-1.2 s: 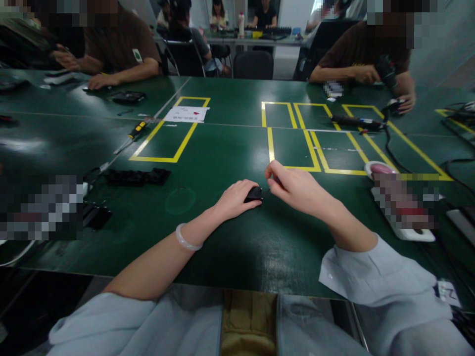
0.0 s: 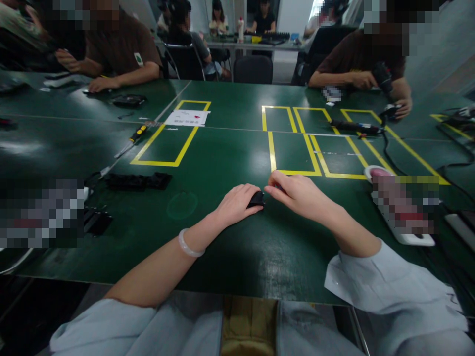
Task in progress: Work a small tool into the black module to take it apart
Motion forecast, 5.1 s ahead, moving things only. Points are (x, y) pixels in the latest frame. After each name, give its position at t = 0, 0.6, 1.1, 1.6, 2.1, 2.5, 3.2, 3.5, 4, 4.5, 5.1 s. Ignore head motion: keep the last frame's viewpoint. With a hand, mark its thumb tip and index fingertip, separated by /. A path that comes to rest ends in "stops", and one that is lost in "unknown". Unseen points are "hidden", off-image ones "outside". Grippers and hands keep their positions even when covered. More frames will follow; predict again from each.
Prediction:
right hand: (266, 190)/(271, 190) (268, 187)/(274, 189) (269, 191)/(273, 190) (270, 188)/(268, 187) (268, 184)/(270, 184) (273, 185)/(271, 186) (274, 187)/(273, 188) (272, 189)/(273, 189) (268, 190)/(275, 190) (270, 189)/(272, 189) (278, 182)/(274, 178)

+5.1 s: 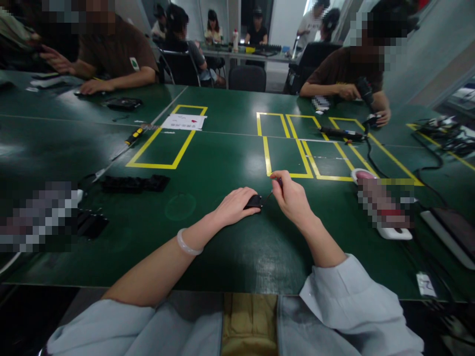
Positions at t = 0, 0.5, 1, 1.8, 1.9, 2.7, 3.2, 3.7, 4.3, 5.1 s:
right hand: (274, 183)/(270, 179) (273, 184)/(269, 180) (273, 187)/(270, 184) stops

